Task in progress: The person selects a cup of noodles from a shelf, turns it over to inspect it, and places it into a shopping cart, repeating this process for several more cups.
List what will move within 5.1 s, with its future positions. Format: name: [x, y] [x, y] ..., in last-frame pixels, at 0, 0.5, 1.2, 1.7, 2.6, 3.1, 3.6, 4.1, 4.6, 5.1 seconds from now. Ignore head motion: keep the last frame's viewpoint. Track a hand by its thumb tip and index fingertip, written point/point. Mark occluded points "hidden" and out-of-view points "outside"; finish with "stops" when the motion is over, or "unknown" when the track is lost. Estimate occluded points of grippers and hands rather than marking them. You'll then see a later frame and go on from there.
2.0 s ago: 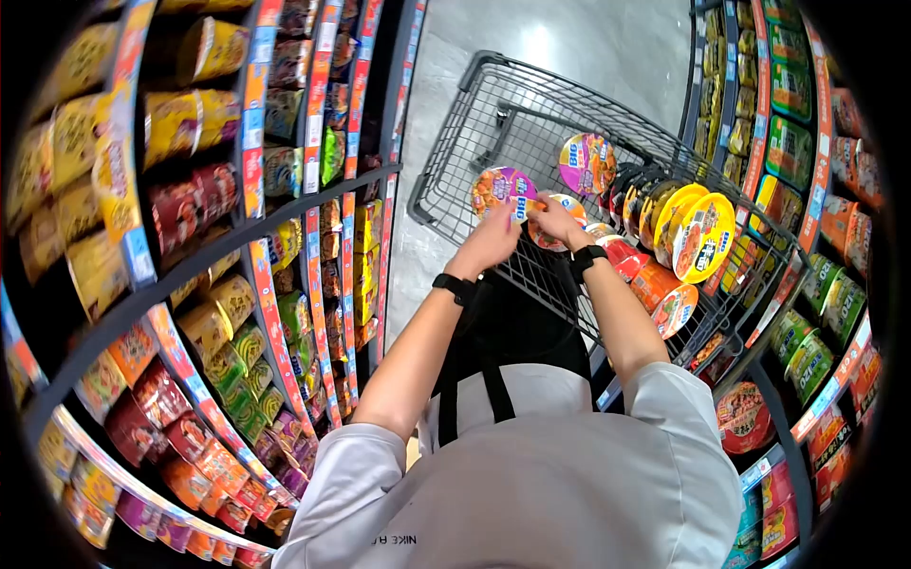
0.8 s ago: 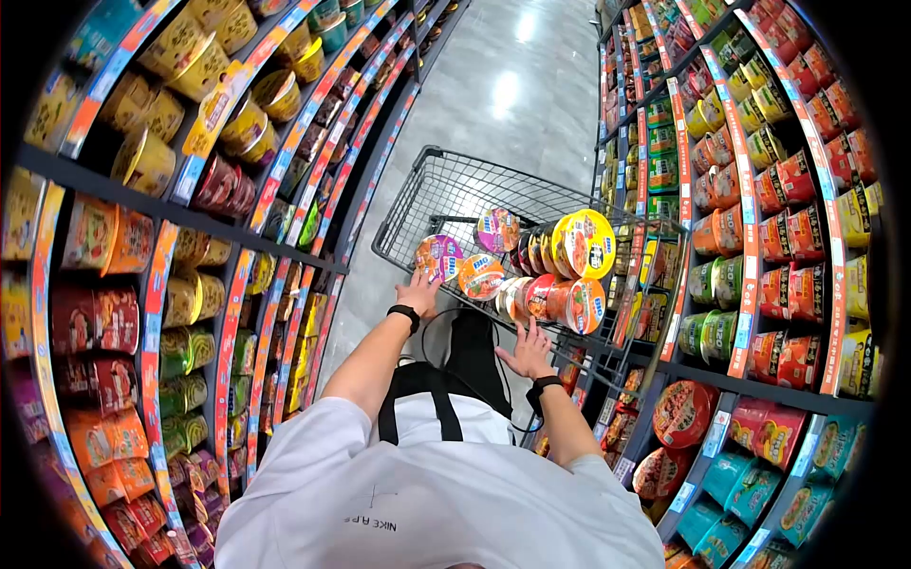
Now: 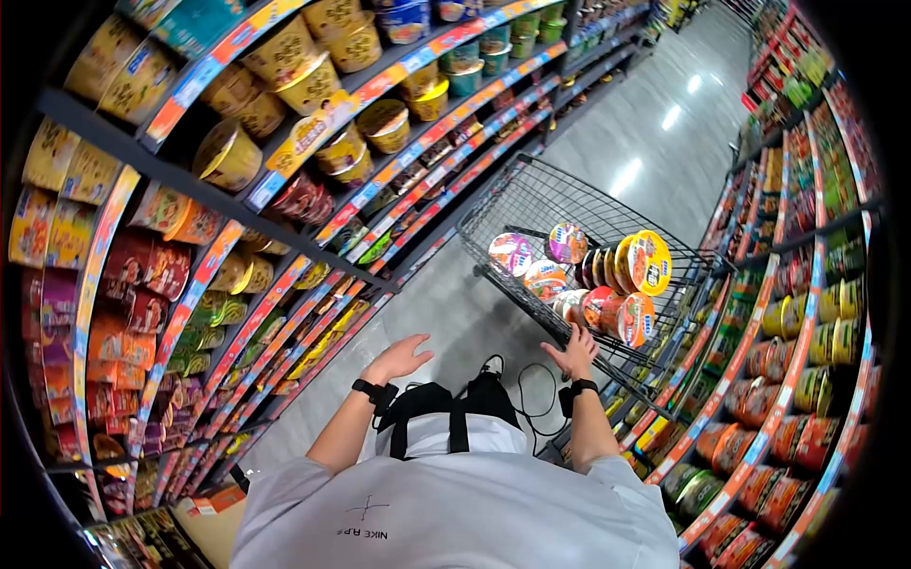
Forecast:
black wire shopping cart: [587, 273] [555, 250] [482, 276] stops
bright yellow BIG noodle cup with tomato picture: hidden [120, 92] [120, 92] [18, 261] [59, 351] [161, 361] [185, 351] [207, 345] [206, 345] [191, 351]
left hand: [431, 350]/[427, 331] [359, 357]/[355, 336] [44, 337]/[35, 325] unknown
right hand: [543, 344]/[576, 320] [550, 330]/[582, 297] [91, 282]/[90, 266] unknown

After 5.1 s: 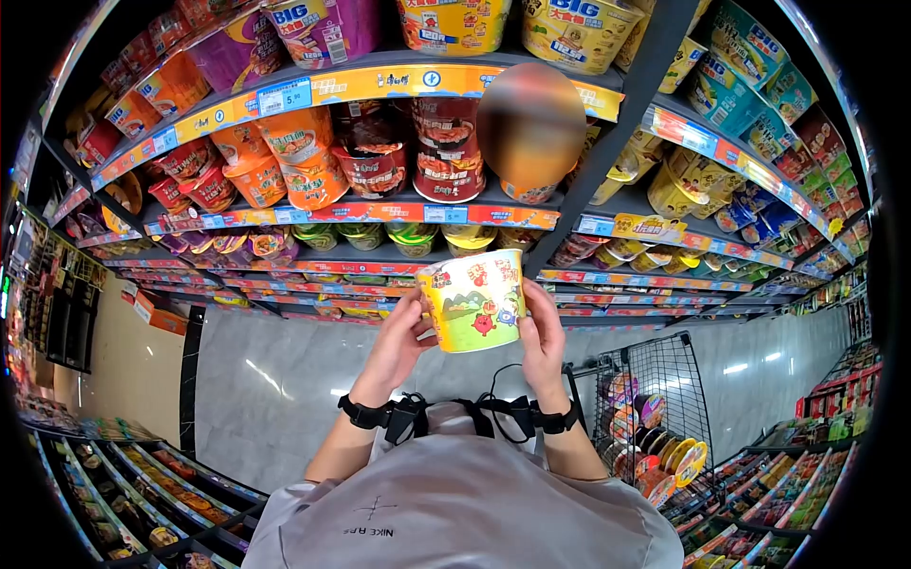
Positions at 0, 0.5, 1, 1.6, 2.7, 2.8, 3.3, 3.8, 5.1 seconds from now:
bright yellow BIG noodle cup with tomato picture: [474, 300] [489, 309] [483, 312] [467, 307] [479, 316] [477, 314] [441, 300] [410, 311] [687, 426]
left hand: [421, 306]/[429, 282] [440, 319]/[452, 299] [448, 323]/[456, 300] [415, 305]/[415, 278] [426, 313]/[427, 292] [424, 315]/[425, 294] [387, 315]/[392, 286] [364, 312]/[379, 295] [665, 379]/[659, 381]
right hand: [519, 316]/[526, 283] [553, 318]/[539, 291] [540, 309]/[530, 288] [517, 331]/[514, 297] [525, 327]/[521, 294] [531, 321]/[528, 287] [483, 347]/[501, 302] [454, 354]/[461, 307] [682, 462]/[701, 437]

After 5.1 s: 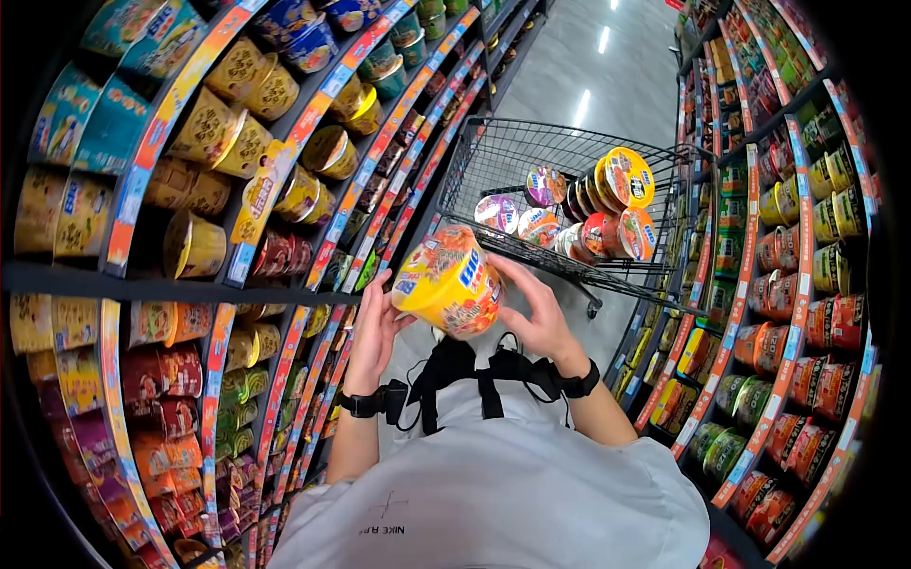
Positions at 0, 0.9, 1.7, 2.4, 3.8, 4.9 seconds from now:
bright yellow BIG noodle cup with tomato picture: [448, 282] [489, 163] [506, 173] stops
left hand: [374, 284]/[395, 271] [461, 149]/[461, 149] [495, 165]/[488, 160] [473, 173]/[471, 170] [63, 371]/[55, 367] unknown
right hand: [501, 310]/[494, 255] [513, 162]/[517, 159] [519, 168]/[519, 170] [515, 175]/[509, 181] [73, 358]/[59, 339] unknown

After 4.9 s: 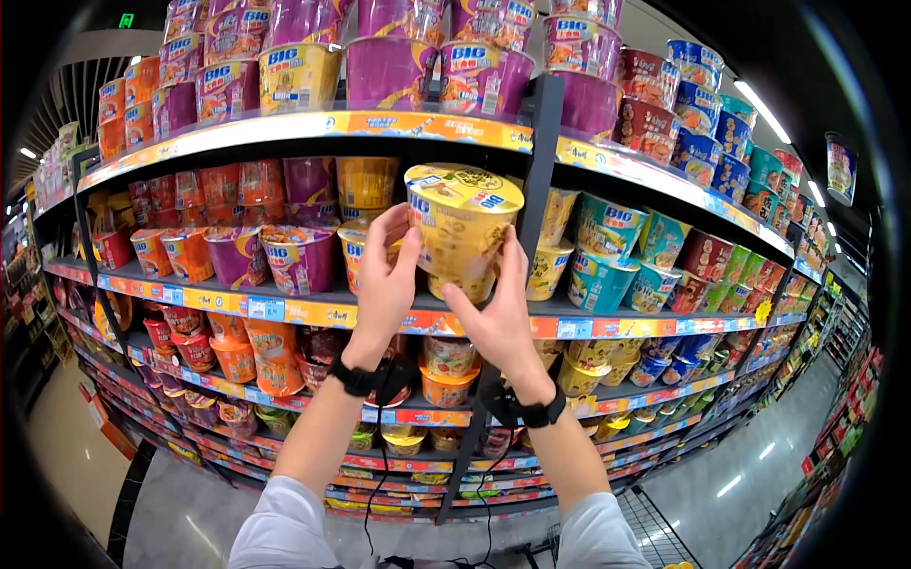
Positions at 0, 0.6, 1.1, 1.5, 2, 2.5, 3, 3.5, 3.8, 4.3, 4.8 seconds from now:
pale yellow BIG chicken noodle cup: [461, 228] [487, 400] [468, 452] [465, 457] [474, 466] [454, 464] [459, 463] [465, 466] [465, 474] [451, 467] [467, 468]
left hand: [418, 227]/[408, 201] [466, 443]/[430, 385] [466, 481]/[436, 438] [465, 482]/[430, 440] [449, 477]/[437, 451] [443, 469]/[430, 447] [437, 467]/[432, 454] [430, 468]/[423, 448] [441, 481]/[425, 453] [436, 469]/[427, 454] [448, 486]/[441, 460]
right hand: [452, 284]/[514, 223] [492, 439]/[531, 385] [495, 454]/[504, 435] [488, 459]/[500, 438] [515, 446]/[490, 442] [483, 469]/[489, 448] [495, 459]/[488, 448] [494, 456]/[492, 449] [506, 453]/[488, 451] [488, 465]/[488, 451] [513, 458]/[482, 455]

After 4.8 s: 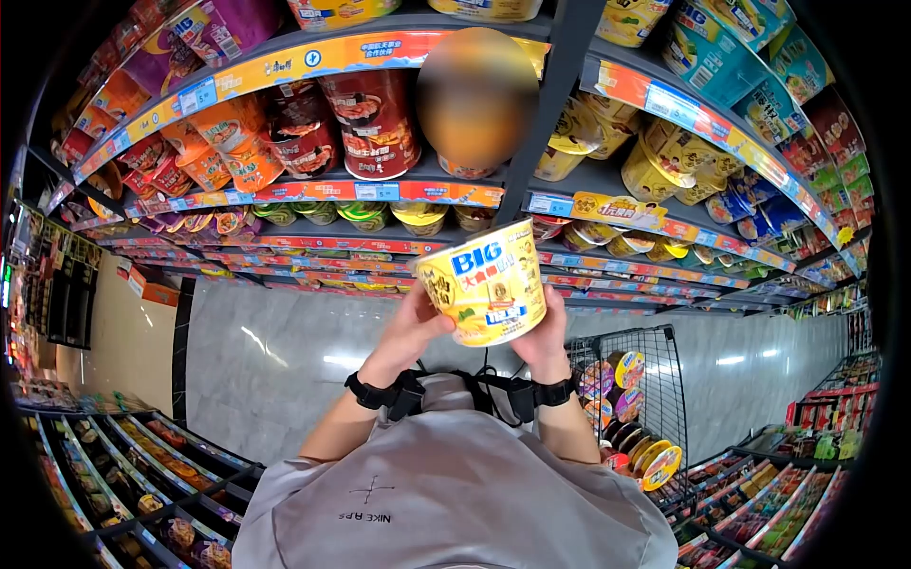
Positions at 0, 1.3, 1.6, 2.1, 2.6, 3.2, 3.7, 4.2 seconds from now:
pale yellow BIG chicken noodle cup: [483, 284] [433, 276] [399, 263] [447, 298] [629, 368] [702, 418] [712, 367] [686, 409]
left hand: [449, 316]/[447, 267] [393, 293]/[384, 237] [360, 263]/[370, 241] [396, 281]/[413, 282] [580, 342]/[580, 309] [668, 384]/[672, 356] [695, 346]/[702, 326] [671, 393]/[678, 388]
right hand: [549, 280]/[507, 263] [505, 295]/[514, 268] [481, 289]/[483, 258] [516, 311]/[505, 309] [628, 399]/[642, 365] [667, 438]/[683, 420] [701, 402]/[708, 391] [672, 424]/[675, 424]

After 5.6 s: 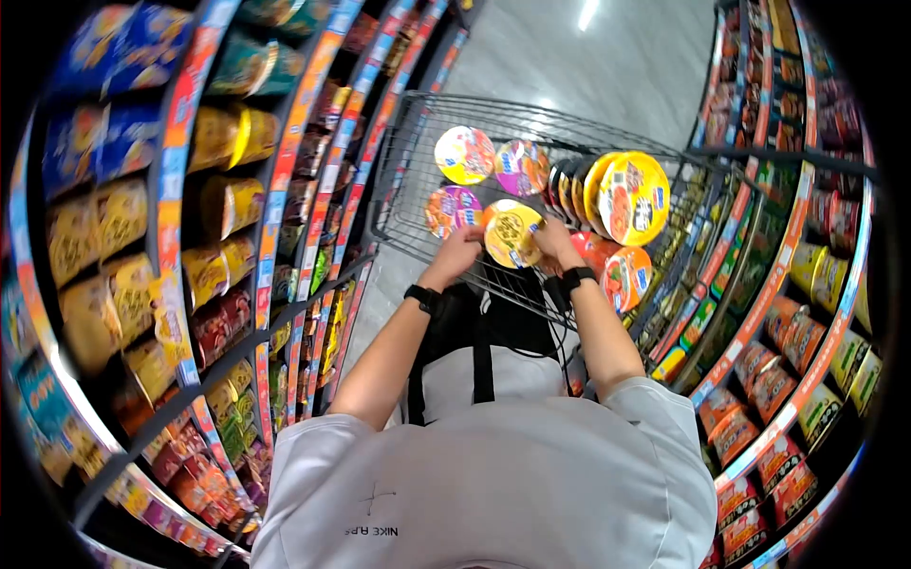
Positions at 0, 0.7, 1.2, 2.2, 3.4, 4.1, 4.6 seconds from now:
pale yellow BIG chicken noodle cup: [514, 235] [481, 288] [455, 329] stops
pale yellow BIG chicken noodle cup: hidden [61, 464] [61, 464] hidden hidden hidden [119, 482]
left hand: [479, 244]/[487, 230] [270, 393]/[264, 376] [150, 503]/[135, 495] unknown
right hand: [533, 227]/[536, 217] [344, 292]/[343, 266] [127, 480]/[113, 464] unknown

